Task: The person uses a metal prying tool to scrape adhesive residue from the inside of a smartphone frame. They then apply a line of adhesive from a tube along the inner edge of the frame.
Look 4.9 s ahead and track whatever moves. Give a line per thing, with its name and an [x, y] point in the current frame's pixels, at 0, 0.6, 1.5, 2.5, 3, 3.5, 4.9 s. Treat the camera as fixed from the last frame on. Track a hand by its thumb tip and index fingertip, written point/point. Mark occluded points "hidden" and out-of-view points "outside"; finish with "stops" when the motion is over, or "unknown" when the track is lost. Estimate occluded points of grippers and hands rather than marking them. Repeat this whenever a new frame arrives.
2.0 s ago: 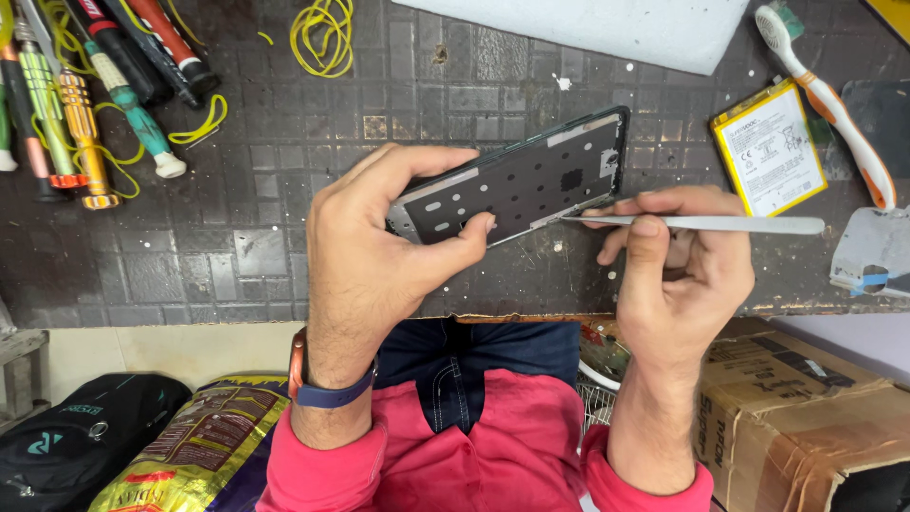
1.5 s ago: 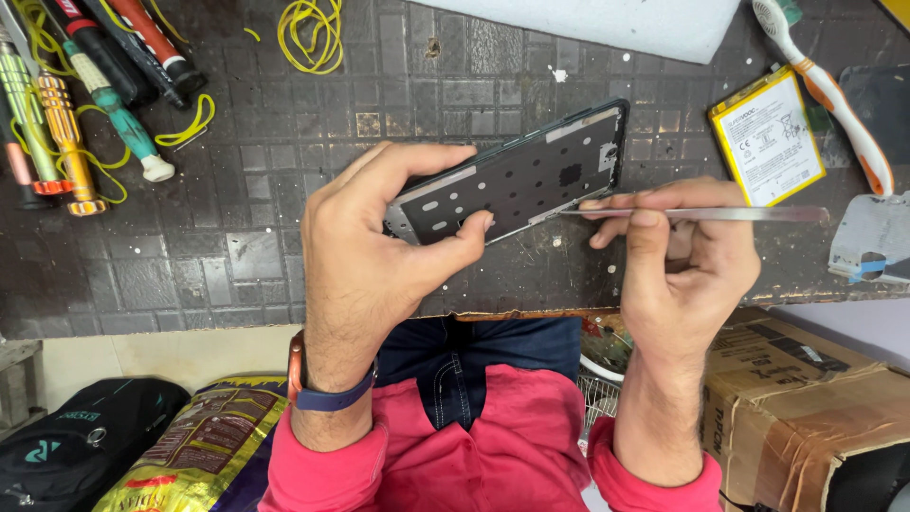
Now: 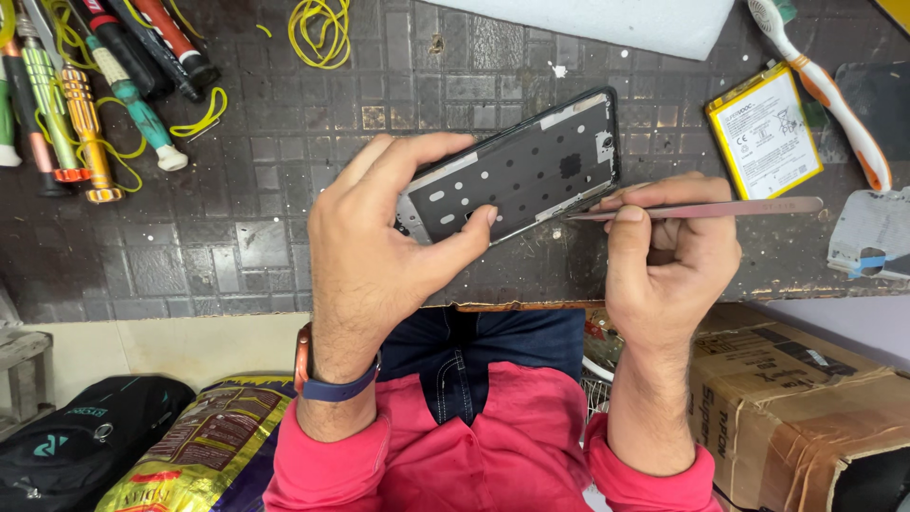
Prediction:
black smartphone frame: [508, 169] [504, 169] [509, 165] [288, 200] [439, 184] [564, 161] [509, 201]
metal tweezers (prying tool): [697, 210] [699, 206] [705, 209] [719, 193] [716, 193] [704, 198] [725, 223]
left hand: [485, 208]/[460, 141] [313, 184]/[411, 109] [436, 168]/[412, 99] [158, 224]/[173, 164] [480, 90]/[438, 74] [658, 119]/[659, 52] [510, 219]/[494, 184]
right hand: [635, 202]/[641, 203] [637, 196]/[647, 199] [642, 199]/[650, 202] [659, 187]/[677, 174] [665, 192]/[678, 169] [652, 200]/[673, 175] [702, 211]/[703, 207]

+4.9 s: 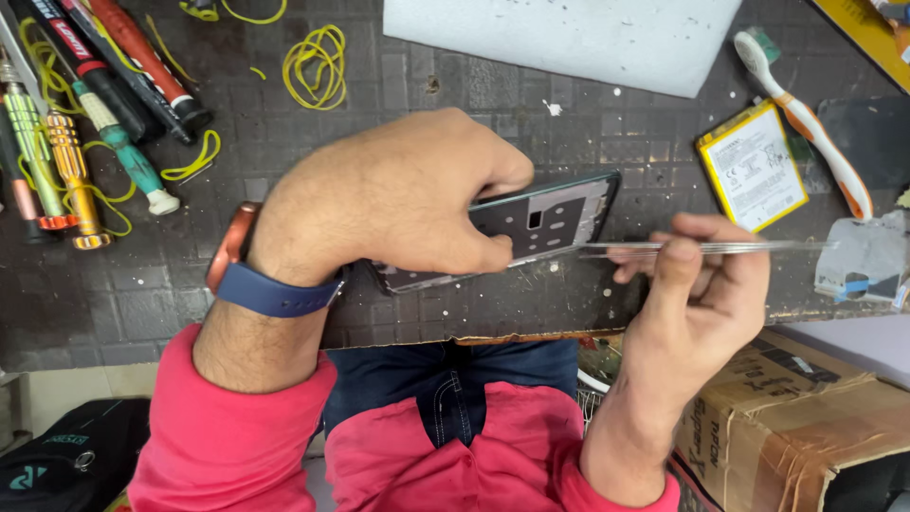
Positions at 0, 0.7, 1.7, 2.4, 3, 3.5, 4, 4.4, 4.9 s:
metal tweezers (prying tool): [704, 247] [707, 271] [673, 303] [675, 288] [695, 263] [672, 260] [638, 276] [692, 273] [695, 274]
left hand: [499, 250]/[483, 216] [503, 255]/[498, 221] [505, 256]/[512, 225] [501, 259]/[515, 228] [505, 260]/[513, 243] [502, 260]/[516, 240] [495, 258]/[508, 244] [494, 259]/[503, 242] [504, 263]/[515, 234]
right hand: [682, 237]/[684, 232] [678, 254]/[685, 260] [639, 279]/[647, 285] [642, 268]/[626, 271] [661, 243]/[683, 246] [642, 245]/[654, 249] [602, 259]/[620, 253] [658, 256]/[668, 258] [651, 259]/[664, 269]

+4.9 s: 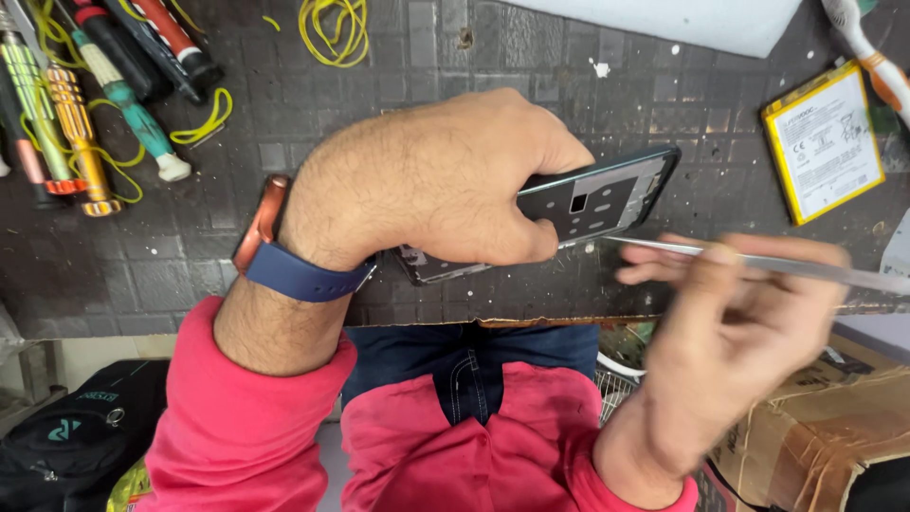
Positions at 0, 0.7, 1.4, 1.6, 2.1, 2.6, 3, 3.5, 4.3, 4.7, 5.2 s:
metal tweezers (prying tool): [756, 262] [740, 274] [765, 293] [735, 292] [781, 302] [717, 259] [714, 268] [769, 289] [769, 284] [710, 260] [705, 293]
left hand: [540, 241]/[552, 209] [543, 242]/[545, 210] [528, 241]/[541, 218] [537, 241]/[548, 212] [537, 243]/[554, 211] [538, 244]/[563, 208] [532, 245]/[548, 212] [509, 233]/[512, 210] [533, 243]/[548, 207] [534, 242]/[545, 213] [540, 244]/[560, 208]
right hand: [705, 243]/[719, 255] [683, 255]/[700, 267] [725, 265]/[750, 274] [701, 257]/[727, 263] [748, 266]/[765, 271] [689, 236]/[708, 244] [680, 246]/[700, 259] [743, 269]/[761, 273] [728, 255]/[744, 263] [673, 248]/[688, 258] [663, 262]/[685, 269]

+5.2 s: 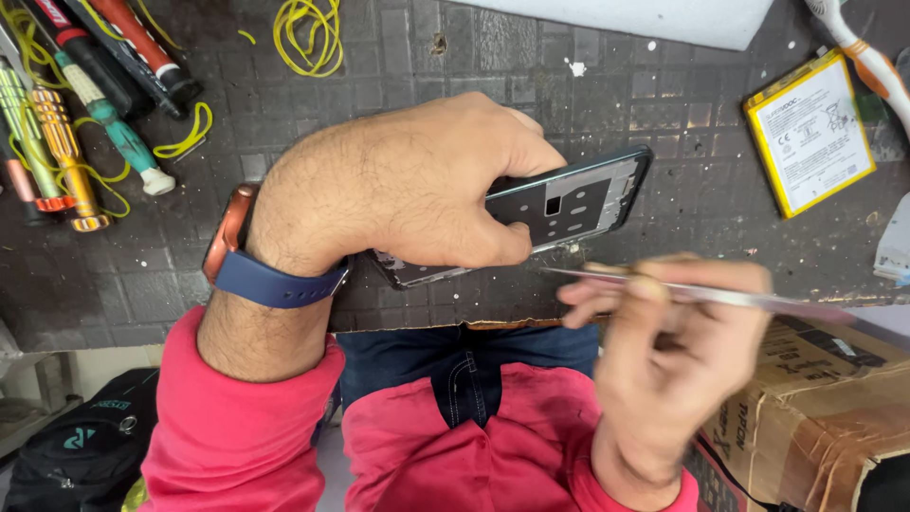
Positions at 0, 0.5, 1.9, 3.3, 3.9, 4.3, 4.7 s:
metal tweezers (prying tool): [697, 292] [763, 300] [636, 312] hidden hidden hidden outside
white and orange toothbrush: [874, 70] [874, 70] [874, 70] [672, 342] [608, 333] [581, 333] [623, 378]
left hand: [526, 245]/[547, 208] [519, 242]/[537, 209] [515, 237]/[541, 201] [560, 229]/[555, 174] [558, 230]/[549, 182] [567, 236]/[559, 182] [555, 259]/[580, 179]
right hand: [653, 260]/[677, 267] [710, 250]/[732, 255] [610, 289]/[613, 296] [661, 371]/[655, 357] [586, 392]/[606, 367] [567, 384]/[585, 343] [618, 398]/[640, 361]

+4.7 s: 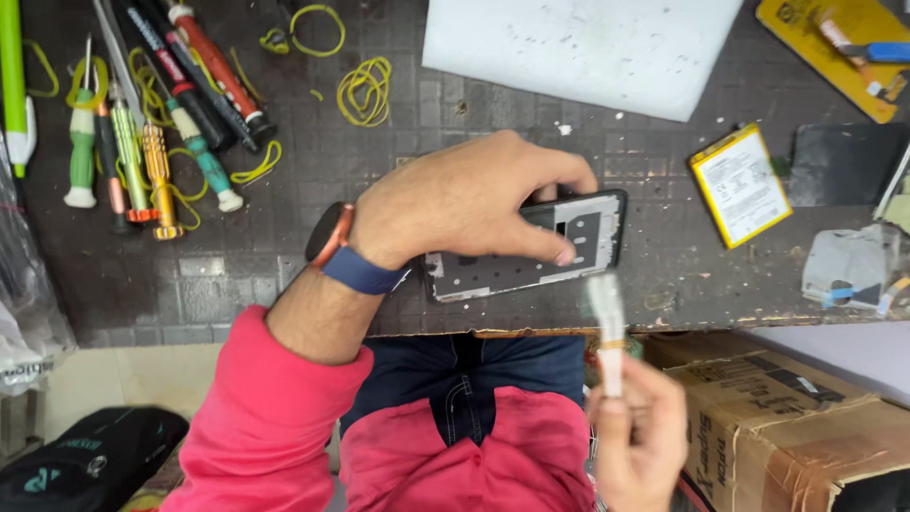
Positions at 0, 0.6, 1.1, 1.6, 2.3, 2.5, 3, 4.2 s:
black smartphone frame: [526, 247] [532, 265] [544, 270] [536, 267] stops
white and orange toothbrush: [611, 363] outside hidden hidden hidden hidden hidden hidden
blue and white adhesive tube: hidden outside outside outside [758, 44] [748, 44] [800, 20] [720, 73]
small white tube cap: hidden outside hidden hidden [599, 160] [604, 170] [579, 98] hidden
left hand: [559, 259]/[574, 207] [578, 236]/[577, 219] [577, 227]/[567, 221] [580, 220]/[566, 216] [603, 176]/[578, 167] [582, 183]/[577, 186] [568, 144]/[574, 76] [607, 128]/[607, 115]
right hand: [608, 396]/[625, 364] outside outside unknown

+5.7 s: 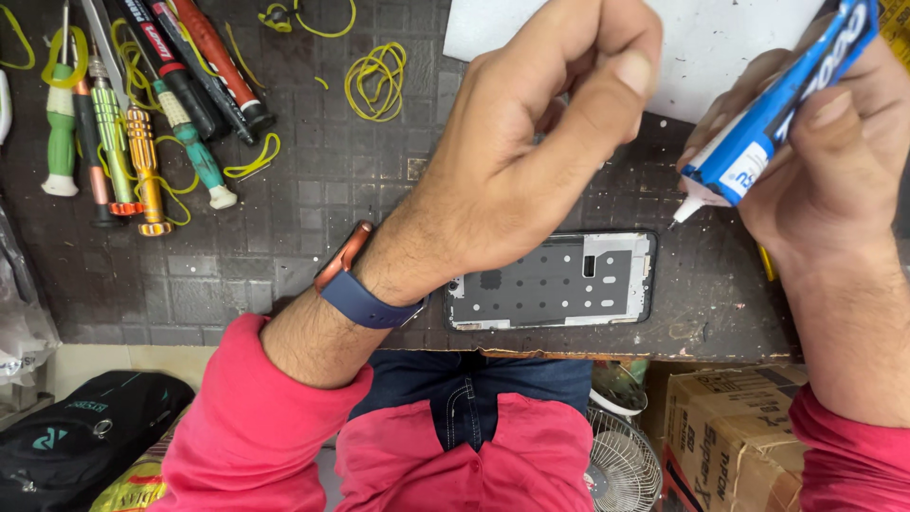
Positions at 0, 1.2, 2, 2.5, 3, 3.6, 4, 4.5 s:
blue and white adhesive tube: [782, 107] [809, 145] [809, 166] [817, 130] [800, 143] [802, 136] [814, 113] [836, 102]
left hand: [632, 75]/[626, 98] [650, 156]/[646, 142] [615, 81]/[571, 102] [654, 144]/[647, 117] [645, 158]/[646, 137] [615, 114]/[572, 123] [592, 54]/[566, 44] [637, 175]/[545, 185]
right hand: [823, 109]/[785, 114] [848, 153]/[834, 143] [883, 152]/[825, 138] [880, 135]/[832, 123] [843, 152]/[811, 140] [857, 146]/[836, 124] [890, 98]/[846, 119] [848, 120]/[832, 116]

